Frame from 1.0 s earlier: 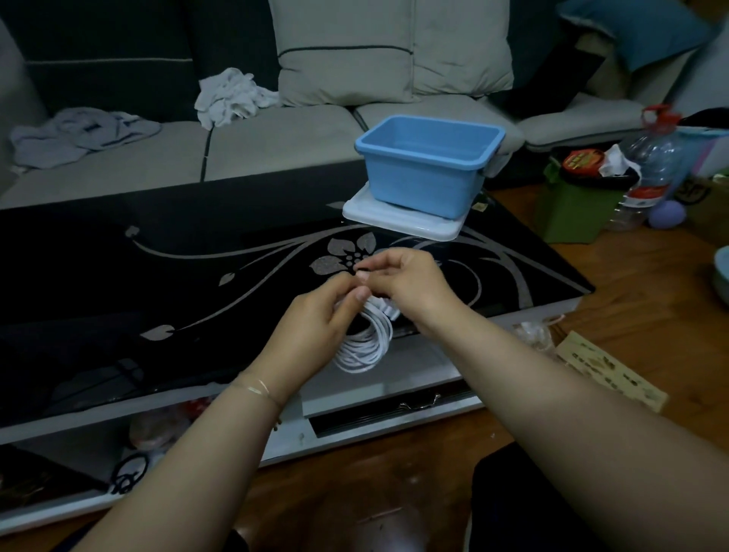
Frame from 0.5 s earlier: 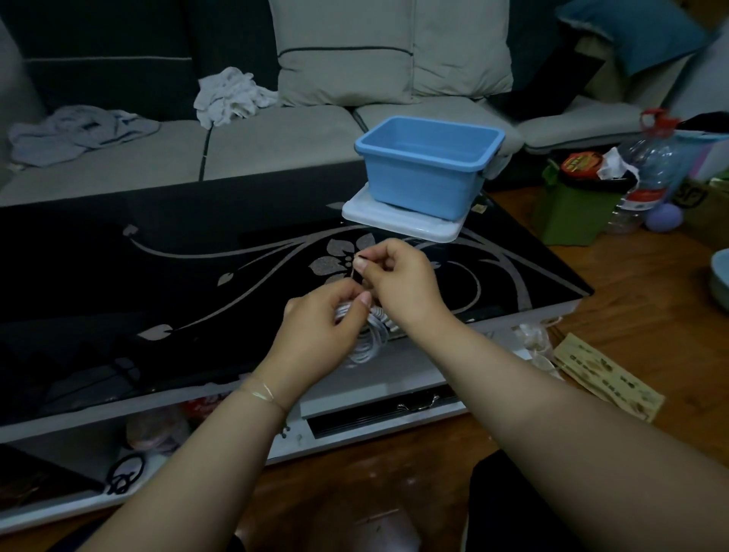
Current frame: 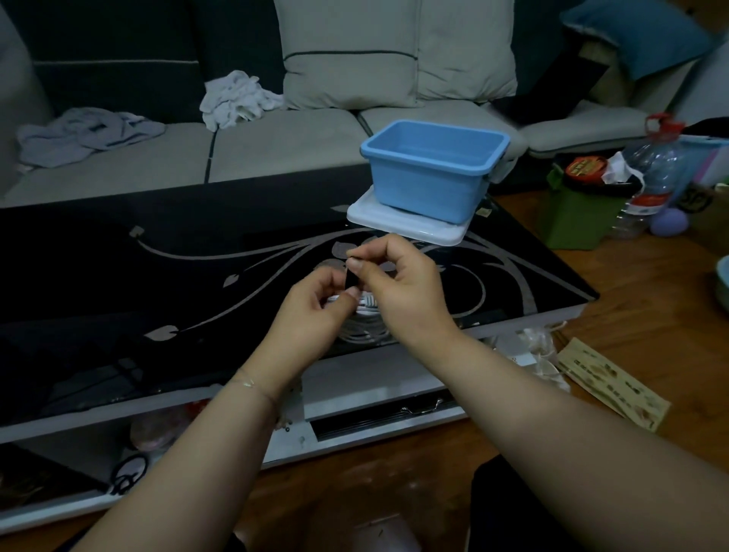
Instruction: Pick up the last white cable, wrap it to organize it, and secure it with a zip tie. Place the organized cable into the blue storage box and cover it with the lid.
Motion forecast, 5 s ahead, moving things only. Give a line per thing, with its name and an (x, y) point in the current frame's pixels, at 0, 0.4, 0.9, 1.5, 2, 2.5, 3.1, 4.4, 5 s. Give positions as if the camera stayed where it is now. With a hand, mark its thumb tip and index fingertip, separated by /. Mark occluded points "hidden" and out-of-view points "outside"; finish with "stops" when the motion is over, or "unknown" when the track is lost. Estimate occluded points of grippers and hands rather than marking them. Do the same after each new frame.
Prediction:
coiled white cable: (363, 318) (358, 321) (344, 317) (341, 314) (345, 312) (345, 309) (362, 302) (423, 193) (374, 247)
black cable tie: (350, 277) (334, 269) (329, 275) (323, 282) (325, 277) (333, 285) (344, 273) (416, 166) (366, 213)
blue storage box: (433, 170) (433, 170) (433, 170) (433, 170) (433, 170) (433, 170) (433, 170) (433, 170) (340, 246)
left hand: (358, 290)/(360, 286) (340, 273)/(351, 280) (327, 265)/(345, 271) (319, 256)/(338, 269) (315, 254)/(343, 266) (333, 260)/(347, 260) (360, 284)/(368, 275) (329, 147)/(328, 162) (269, 239)/(247, 198)
right hand: (349, 260)/(350, 256) (334, 272)/(332, 245) (334, 284)/(335, 264) (331, 278)/(340, 269) (332, 275)/(344, 268) (332, 270)/(345, 262) (350, 249)/(358, 254) (424, 175)/(432, 163) (375, 223)/(373, 219)

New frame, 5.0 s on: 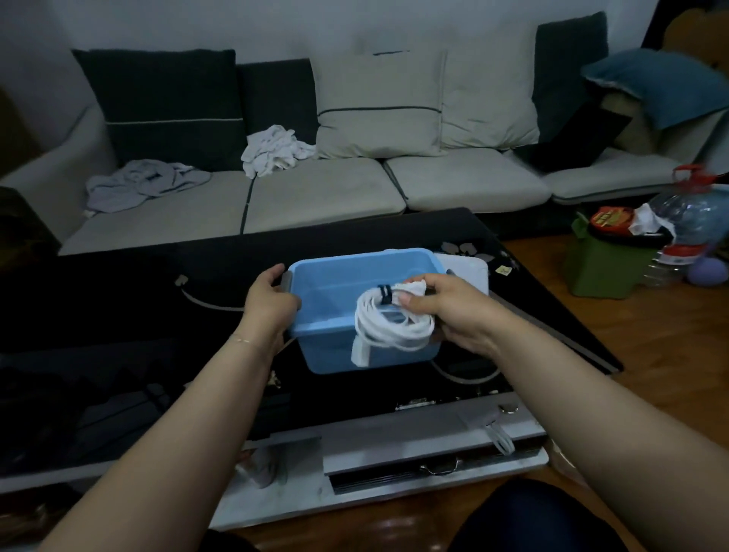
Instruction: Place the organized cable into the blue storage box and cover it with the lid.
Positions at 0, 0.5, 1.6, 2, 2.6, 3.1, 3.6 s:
coiled white cable: (393, 320) (315, 323) (312, 318) (312, 318) hidden hidden hidden
black cable tie: (386, 295) (312, 310) (308, 307) (308, 307) hidden hidden hidden
blue storage box: (362, 310) (349, 327) (329, 316) (335, 321) (334, 352) stops
white lid with gray handle: (461, 273) (461, 273) (450, 279) (343, 229) (327, 301) stops
left hand: (298, 305)/(281, 265) (264, 308)/(248, 288) (232, 312)/(242, 291) (242, 300)/(252, 295) (259, 305)/(269, 296) (268, 309)/(230, 283) (260, 302)/(235, 284)
right hand: (394, 298)/(393, 293) (321, 304)/(334, 316) (455, 300)/(454, 288) (391, 253)/(390, 235) (355, 329)/(360, 321) (401, 286)/(402, 263) (400, 288)/(407, 276)

